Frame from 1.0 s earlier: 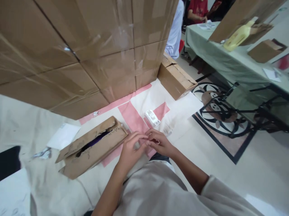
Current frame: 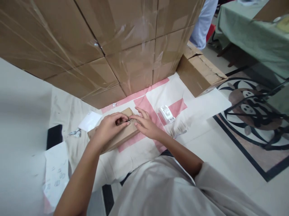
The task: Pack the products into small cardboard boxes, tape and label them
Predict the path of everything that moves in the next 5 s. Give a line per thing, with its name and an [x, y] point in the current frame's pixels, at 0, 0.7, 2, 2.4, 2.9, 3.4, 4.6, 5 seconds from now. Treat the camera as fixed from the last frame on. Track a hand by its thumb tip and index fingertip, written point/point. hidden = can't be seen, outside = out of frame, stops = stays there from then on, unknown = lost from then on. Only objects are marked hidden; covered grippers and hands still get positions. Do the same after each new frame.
worn small cardboard box: [116, 133] [119, 130] [104, 157] stops
white label sheet: [90, 121] [90, 121] [87, 121] [85, 122] [86, 122] [99, 119] [124, 111] [129, 108]
left hand: [129, 122]/[128, 121] [123, 119]/[123, 114] [105, 143]/[103, 137] [106, 144]/[104, 138] [83, 126]/[75, 117] [98, 121]/[99, 116] [105, 121]/[104, 122] [113, 127]/[105, 122]
right hand: [136, 124]/[129, 118] [137, 128]/[129, 122] [88, 126]/[92, 111] [90, 123]/[89, 110] [91, 128]/[78, 108] [105, 118]/[89, 109] [121, 112]/[117, 104] [124, 117]/[121, 121]

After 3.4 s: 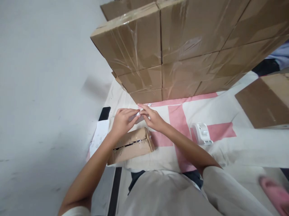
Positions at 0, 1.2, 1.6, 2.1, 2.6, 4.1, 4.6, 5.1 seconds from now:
white label sheet: [139, 113] [157, 113] [162, 112] stops
small white label sticker: hidden hidden [158, 120] [150, 138] stops
left hand: [139, 115]/[140, 112] [143, 117]/[142, 118] [149, 125]/[143, 118] [116, 141]/[115, 135] [117, 141]/[115, 136] unknown
right hand: [144, 115]/[137, 105] [156, 114]/[155, 106] [160, 120]/[156, 122] [157, 138]/[152, 138] [154, 139]/[149, 140] [154, 140]/[152, 143] stops

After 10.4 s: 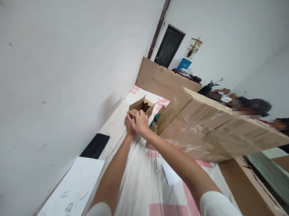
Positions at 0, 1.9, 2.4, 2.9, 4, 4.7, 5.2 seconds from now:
small cardboard box with notched flaps: [141, 110] hidden hidden [138, 114] outside outside outside
yellow product box: hidden [123, 104] [114, 108] [147, 91] outside outside outside
right hand: [133, 119]/[134, 115] [128, 97]/[131, 98] [107, 115]/[119, 98] [133, 97]/[159, 80] outside outside outside

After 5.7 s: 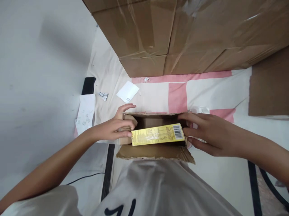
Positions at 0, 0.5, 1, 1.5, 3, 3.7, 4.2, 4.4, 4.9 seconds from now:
small cardboard box with notched flaps: [155, 137] [155, 132] [155, 125] stops
left hand: [131, 133]/[130, 133] [130, 126]/[129, 125] [141, 122]/[143, 110] [144, 127]/[144, 117] [158, 140]/[171, 130] [209, 132]/[208, 111] [205, 128]/[205, 109] [206, 129]/[205, 109] [207, 130]/[205, 110]
right hand: [191, 136]/[181, 135] [186, 130]/[181, 129] [179, 125]/[172, 119] [180, 128]/[172, 122] [192, 128]/[201, 114] [211, 123]/[210, 130] [213, 131]/[213, 139] [210, 132]/[211, 139] [207, 131]/[206, 139]

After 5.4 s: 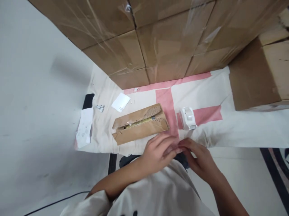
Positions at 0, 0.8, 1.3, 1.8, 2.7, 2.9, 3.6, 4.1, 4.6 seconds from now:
small cardboard box with notched flaps: [140, 124] [133, 126] [136, 124] [133, 123] [116, 122] stops
white label sheet: [121, 102] [121, 102] [121, 102] [121, 102] [120, 103] [117, 102] [122, 99] [118, 96] [92, 98]
left hand: [178, 152]/[180, 142] [125, 129]/[123, 131] [135, 128]/[130, 124] [137, 125]/[132, 118] [119, 111]/[120, 110] [114, 111]/[116, 112] [111, 117]/[114, 119] [109, 116]/[110, 115] [97, 119]/[94, 112]
right hand: [184, 148]/[179, 148] [142, 124]/[137, 113] [143, 125]/[137, 113] [143, 125]/[138, 113] [141, 121]/[138, 111] [135, 117]/[135, 109] [127, 97]/[126, 97] [125, 98]/[120, 92] [105, 110]/[110, 114]

